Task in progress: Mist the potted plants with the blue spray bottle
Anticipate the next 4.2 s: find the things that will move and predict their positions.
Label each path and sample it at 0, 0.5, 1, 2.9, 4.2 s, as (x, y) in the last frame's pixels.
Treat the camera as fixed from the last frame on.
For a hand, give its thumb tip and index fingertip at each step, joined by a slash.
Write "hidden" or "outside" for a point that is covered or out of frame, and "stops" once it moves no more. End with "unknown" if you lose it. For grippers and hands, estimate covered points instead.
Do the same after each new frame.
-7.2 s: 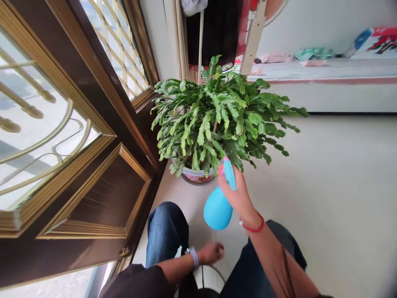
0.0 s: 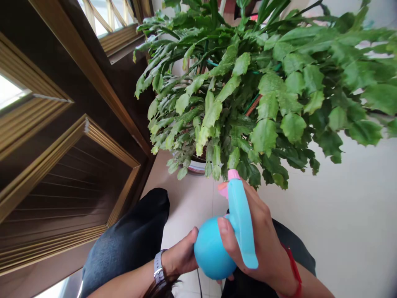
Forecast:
blue spray bottle: (225, 237) (216, 243) (213, 243) (225, 237) (226, 229)
left hand: (195, 228)/(237, 240) (202, 216)/(236, 245) (205, 219)/(232, 243) (211, 218)/(221, 238) (212, 212)/(228, 231)
right hand: (220, 215)/(219, 197) (211, 225)/(212, 209) (208, 228)/(211, 217) (229, 227)/(227, 205) (232, 217)/(230, 203)

